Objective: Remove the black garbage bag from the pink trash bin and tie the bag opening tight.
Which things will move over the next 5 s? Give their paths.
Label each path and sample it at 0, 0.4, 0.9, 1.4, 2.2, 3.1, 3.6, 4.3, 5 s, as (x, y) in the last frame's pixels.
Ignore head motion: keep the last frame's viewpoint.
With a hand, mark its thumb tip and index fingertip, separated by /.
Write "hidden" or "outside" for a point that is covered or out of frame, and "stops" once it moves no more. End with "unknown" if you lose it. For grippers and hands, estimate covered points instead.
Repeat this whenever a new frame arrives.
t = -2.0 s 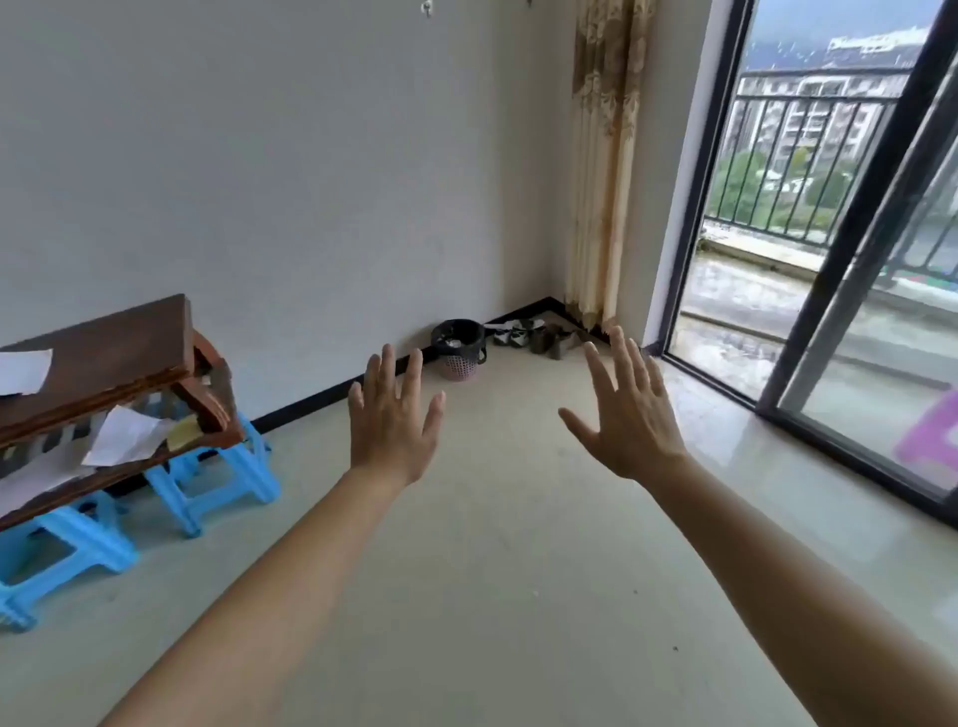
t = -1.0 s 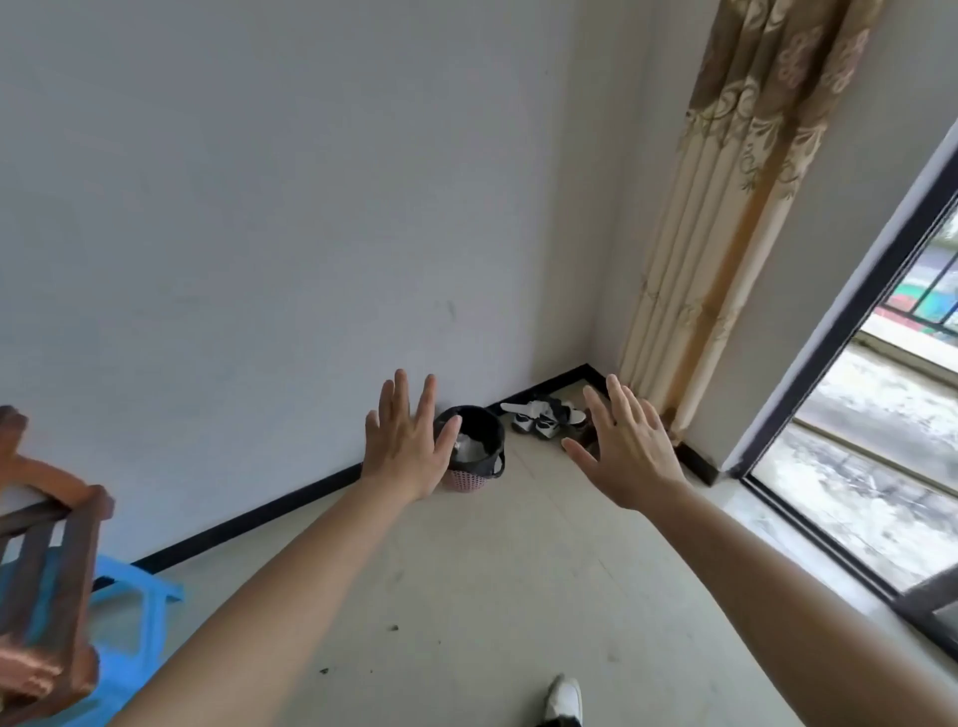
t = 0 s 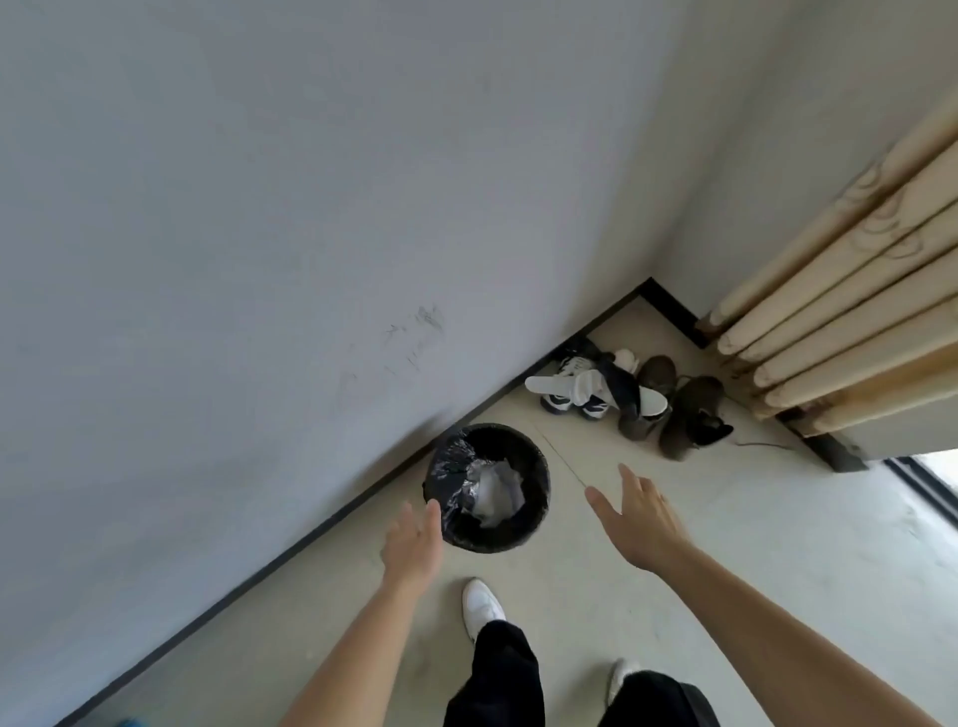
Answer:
black garbage bag: (486, 487) (486, 487) (488, 484) (493, 477) (497, 478) (402, 679) (418, 618) (424, 602) (433, 601)
left hand: (431, 501)/(403, 500) (419, 502)/(414, 516) (433, 514)/(432, 514) (456, 492)/(451, 489) (393, 536)/(407, 534) (327, 712)/(337, 708) (402, 642)/(359, 647) (340, 596)/(358, 594) (357, 588)/(375, 592)
right hand: (590, 486)/(623, 463) (560, 488)/(572, 505) (546, 499)/(540, 498) (529, 470)/(543, 481) (571, 455)/(585, 462) (450, 607)/(453, 595) (440, 603)/(449, 551) (405, 560)/(402, 558) (416, 599)/(418, 581)

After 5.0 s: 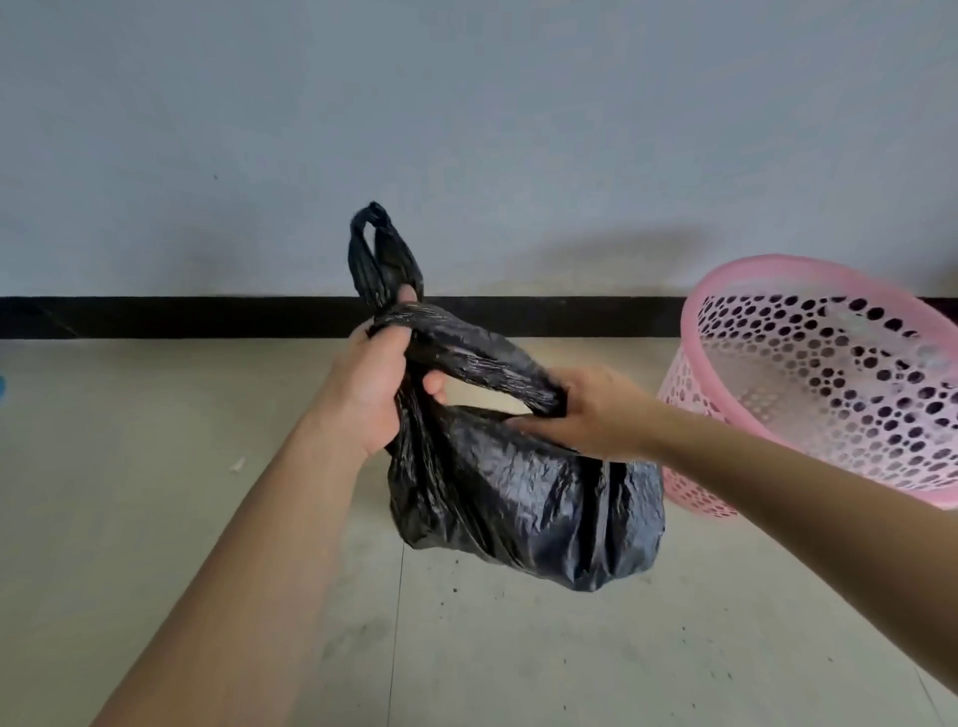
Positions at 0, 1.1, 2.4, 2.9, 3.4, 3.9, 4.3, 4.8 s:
black garbage bag: (516, 472) (547, 506) (528, 482) (535, 494) (538, 462) (484, 473) (497, 474) (506, 449)
left hand: (420, 292)/(444, 331) (529, 362)/(496, 418) (450, 330)/(470, 363) (448, 316)/(450, 368) (387, 302)/(414, 346) (286, 438)/(318, 454) (375, 386)/(393, 442) (447, 392)/(435, 366)
right hand: (501, 425)/(516, 409) (555, 275)/(526, 321) (543, 418)/(545, 432) (574, 324)/(534, 358) (573, 336)/(552, 354) (599, 352)/(594, 378) (538, 348)/(537, 377) (521, 359)/(513, 370)

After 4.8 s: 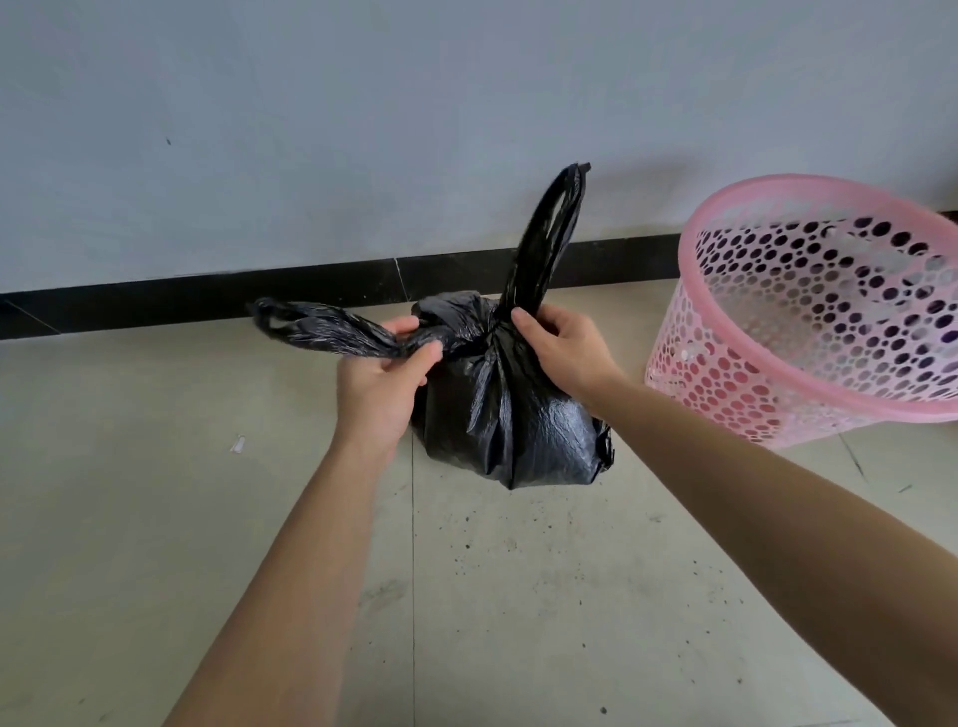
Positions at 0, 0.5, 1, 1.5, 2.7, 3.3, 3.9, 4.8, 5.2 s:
black garbage bag: (506, 402) (470, 360) (482, 450) (495, 449) (516, 449) (473, 389) (514, 417) (504, 441) (486, 445)
left hand: (439, 349)/(425, 324) (393, 243)/(447, 267) (421, 359)/(443, 380) (421, 330)/(444, 338) (475, 344)/(508, 374) (408, 292)/(411, 322) (476, 382)/(433, 344) (454, 351)/(464, 331) (465, 352)/(462, 322)
right hand: (513, 309)/(507, 321) (509, 277)/(487, 291) (520, 398)/(519, 408) (503, 374)/(518, 389) (481, 304)/(480, 284) (522, 272)/(522, 287) (523, 394)/(470, 334) (516, 381)/(515, 374) (503, 416)/(496, 382)

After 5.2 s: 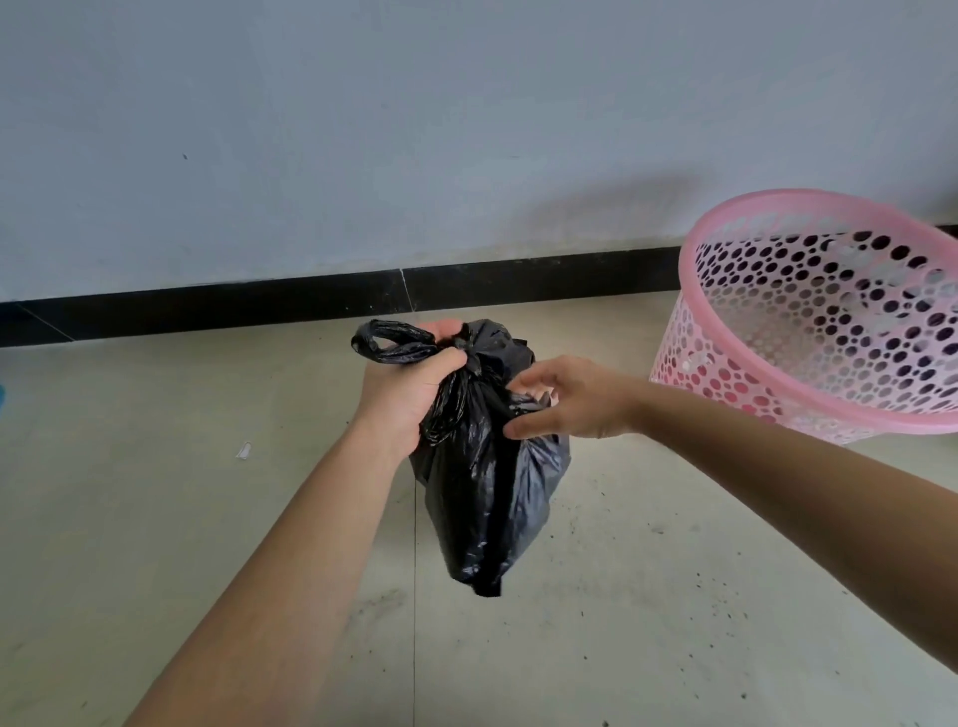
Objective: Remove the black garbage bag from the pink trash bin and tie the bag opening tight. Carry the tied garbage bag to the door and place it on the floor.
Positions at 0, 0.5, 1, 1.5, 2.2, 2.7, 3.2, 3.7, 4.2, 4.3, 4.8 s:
left hand: (468, 361)/(465, 331) (474, 364)/(459, 352) (464, 391)/(449, 387) (426, 407)/(427, 416) unknown
right hand: (505, 424)/(499, 391) (501, 339)/(496, 314) (527, 369)/(534, 366) (533, 392)/(542, 398) unknown

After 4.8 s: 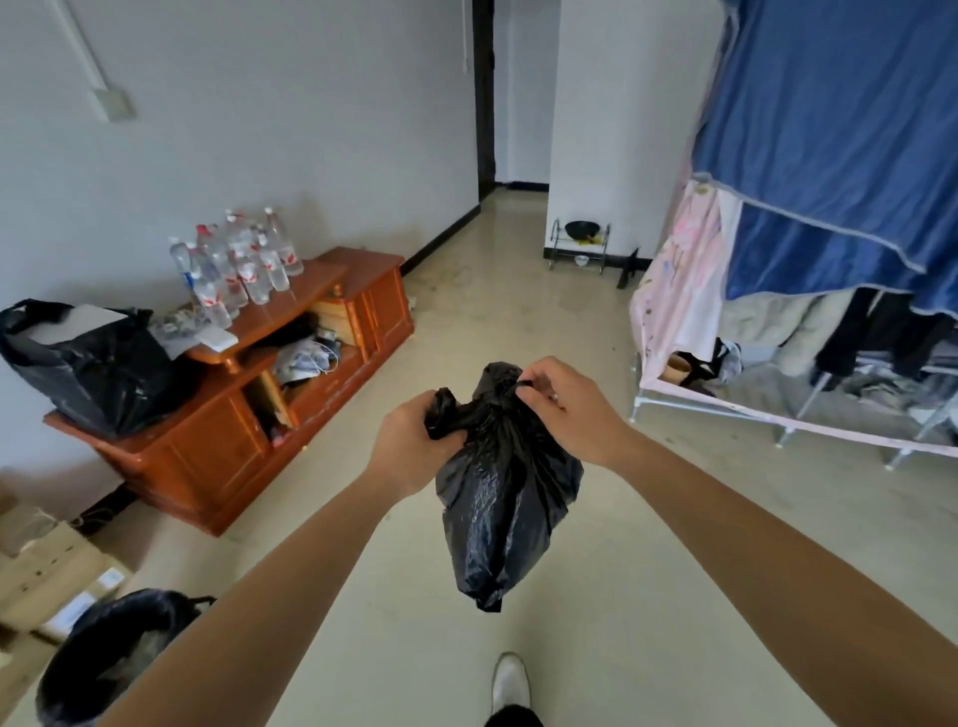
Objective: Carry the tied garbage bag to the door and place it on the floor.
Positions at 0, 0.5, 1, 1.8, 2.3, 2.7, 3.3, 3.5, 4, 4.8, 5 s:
black garbage bag: (504, 484) (444, 262) (403, 201) (421, 155) (430, 139) (459, 136) (469, 131) (471, 122) (492, 122) (488, 139) (490, 159)
left hand: (457, 435)/(450, 423) (415, 250)/(414, 242) (394, 189)/(393, 183) (411, 147)/(409, 145) (426, 132)/(424, 130) (451, 129)/(450, 129) (460, 125)/(460, 125) (465, 118)/(465, 117) (483, 118)/(484, 116) (481, 136)/(482, 136) (481, 156)/(481, 157)
right hand: (521, 390)/(519, 389) (453, 229)/(452, 228) (422, 178)/(422, 178) (430, 143)/(430, 143) (442, 129)/(442, 129) (465, 129)/(466, 129) (474, 125)/(475, 125) (479, 119)/(479, 119) (495, 120)/(495, 121) (495, 141)/(495, 143) (494, 161)/(495, 163)

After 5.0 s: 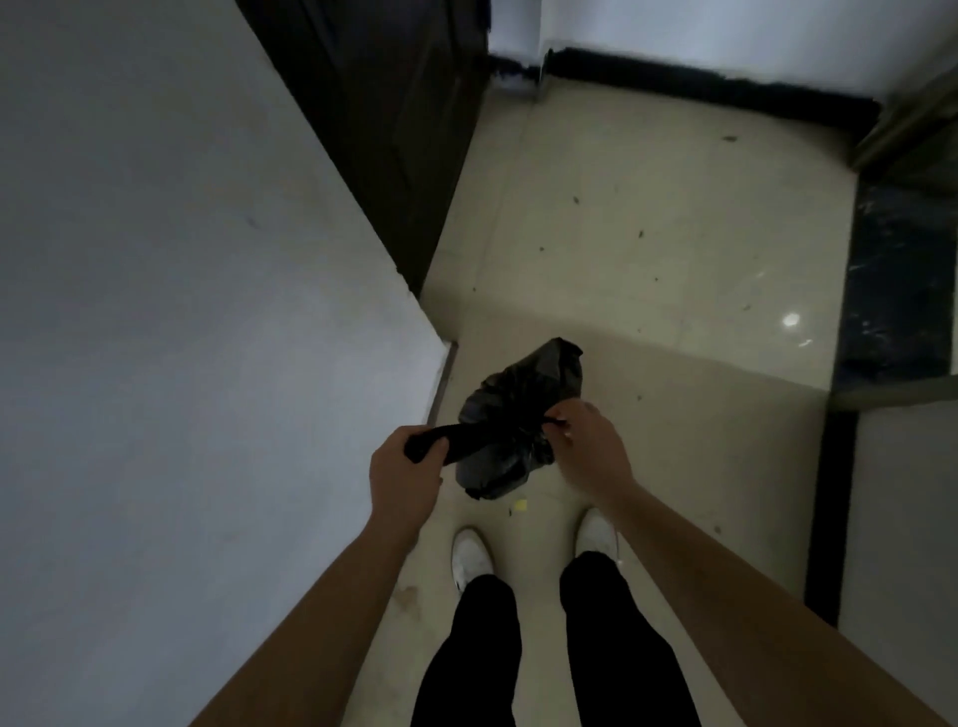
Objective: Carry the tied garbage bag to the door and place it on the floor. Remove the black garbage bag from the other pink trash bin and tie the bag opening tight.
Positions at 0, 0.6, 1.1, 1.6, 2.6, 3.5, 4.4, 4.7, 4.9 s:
black garbage bag: (512, 423) (478, 417) (489, 417) (489, 417) hidden hidden hidden hidden hidden
left hand: (437, 442)/(436, 434) (430, 442)/(428, 433) (464, 383)/(447, 357) unknown
right hand: (548, 423)/(550, 417) (492, 402)/(484, 398) (536, 364)/(548, 327) unknown

